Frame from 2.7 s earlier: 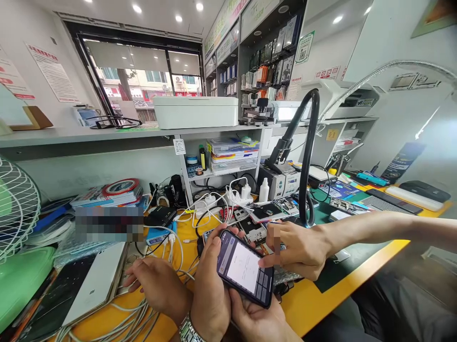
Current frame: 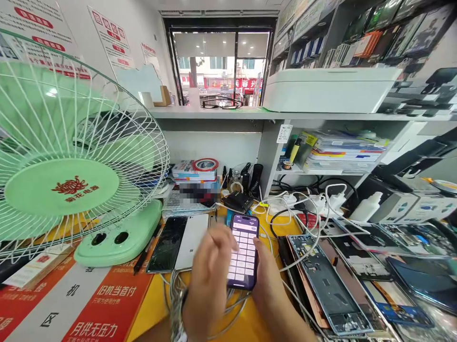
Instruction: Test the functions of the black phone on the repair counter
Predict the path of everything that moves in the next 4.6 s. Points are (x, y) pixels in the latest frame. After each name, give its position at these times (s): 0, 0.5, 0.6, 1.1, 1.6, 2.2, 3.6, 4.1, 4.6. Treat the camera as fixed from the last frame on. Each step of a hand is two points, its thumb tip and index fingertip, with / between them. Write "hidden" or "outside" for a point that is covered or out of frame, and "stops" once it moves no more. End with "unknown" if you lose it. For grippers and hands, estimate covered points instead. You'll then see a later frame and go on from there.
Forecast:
right hand: (253, 237)/(243, 239) (254, 235)/(244, 234) (258, 234)/(245, 230) (262, 232)/(242, 230) (265, 232)/(241, 231) (263, 233)/(238, 233) unknown

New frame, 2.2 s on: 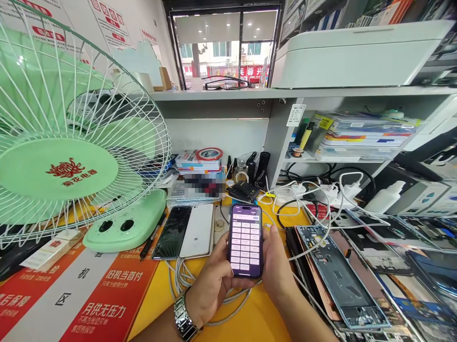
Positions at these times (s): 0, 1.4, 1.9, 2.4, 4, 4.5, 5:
left hand: (238, 272)/(241, 232) (239, 271)/(241, 232) (238, 272)/(241, 233) (240, 275)/(242, 233) (237, 274)/(242, 233) (237, 275)/(242, 234) (231, 244)/(238, 233)

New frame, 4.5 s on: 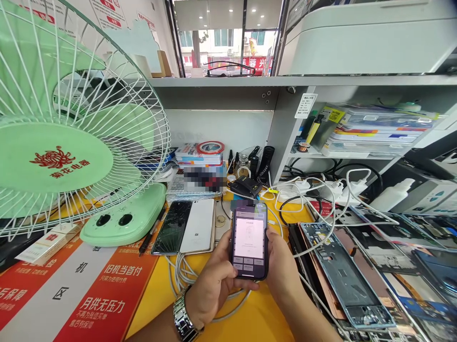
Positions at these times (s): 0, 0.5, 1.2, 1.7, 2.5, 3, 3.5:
black smartphone with lit screen: (250, 240) (247, 240) (249, 252) (249, 247) (246, 242) stops
left hand: (240, 273)/(244, 230) (233, 241)/(241, 230) (239, 244)/(246, 235) (234, 242)/(245, 233) (232, 240)/(241, 231) (234, 241)/(243, 235) (230, 242)/(246, 240)

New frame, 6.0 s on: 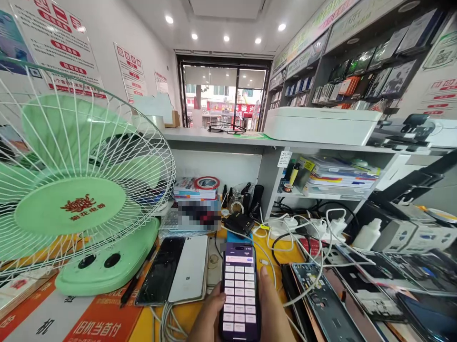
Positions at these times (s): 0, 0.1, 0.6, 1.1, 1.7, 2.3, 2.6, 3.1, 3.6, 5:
left hand: (227, 290)/(234, 274) (228, 290)/(233, 276) (228, 292)/(231, 278) (227, 292)/(235, 280) (231, 298)/(233, 279) (234, 301)/(230, 277) (236, 298)/(232, 276) (235, 296)/(234, 276) (231, 296)/(231, 278) (229, 296)/(239, 284)
right hand: (258, 267)/(236, 270) (255, 269)/(237, 272) (239, 282)/(236, 270) (257, 267)/(236, 269) (260, 265)/(234, 270) (267, 270)/(238, 264) (270, 272)/(240, 265) (268, 273)/(238, 265) (267, 268)/(236, 269) (255, 269)/(237, 269)

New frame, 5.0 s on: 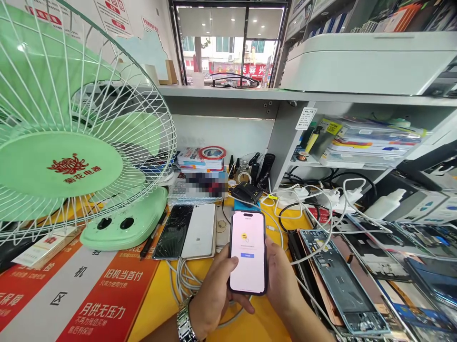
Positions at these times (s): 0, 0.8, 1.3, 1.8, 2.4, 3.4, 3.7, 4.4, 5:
left hand: (239, 256)/(247, 246) (245, 255)/(246, 245) (245, 255)/(245, 246) (245, 254)/(246, 245) (233, 249)/(244, 245) (229, 246)/(248, 247) stops
right hand: (265, 234)/(246, 234) (265, 236)/(241, 237) (263, 237)/(242, 237) (264, 237)/(241, 245) unknown

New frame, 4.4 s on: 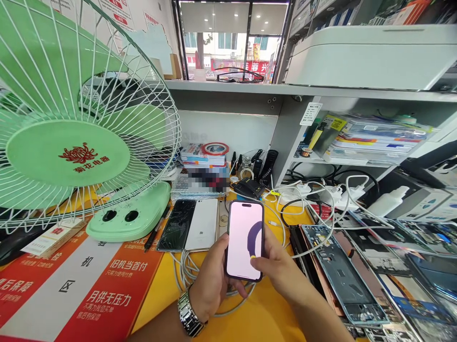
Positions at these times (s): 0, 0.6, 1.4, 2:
black smartphone with lit screen: (245, 240) (247, 242) (238, 233) (238, 234)
left hand: (230, 236)/(248, 241) (233, 235)/(247, 239) (224, 229)/(241, 232) (224, 230)/(241, 232)
right hand: (249, 256)/(243, 223) (255, 239)/(248, 233) (247, 246)/(236, 229) (249, 248)/(237, 232)

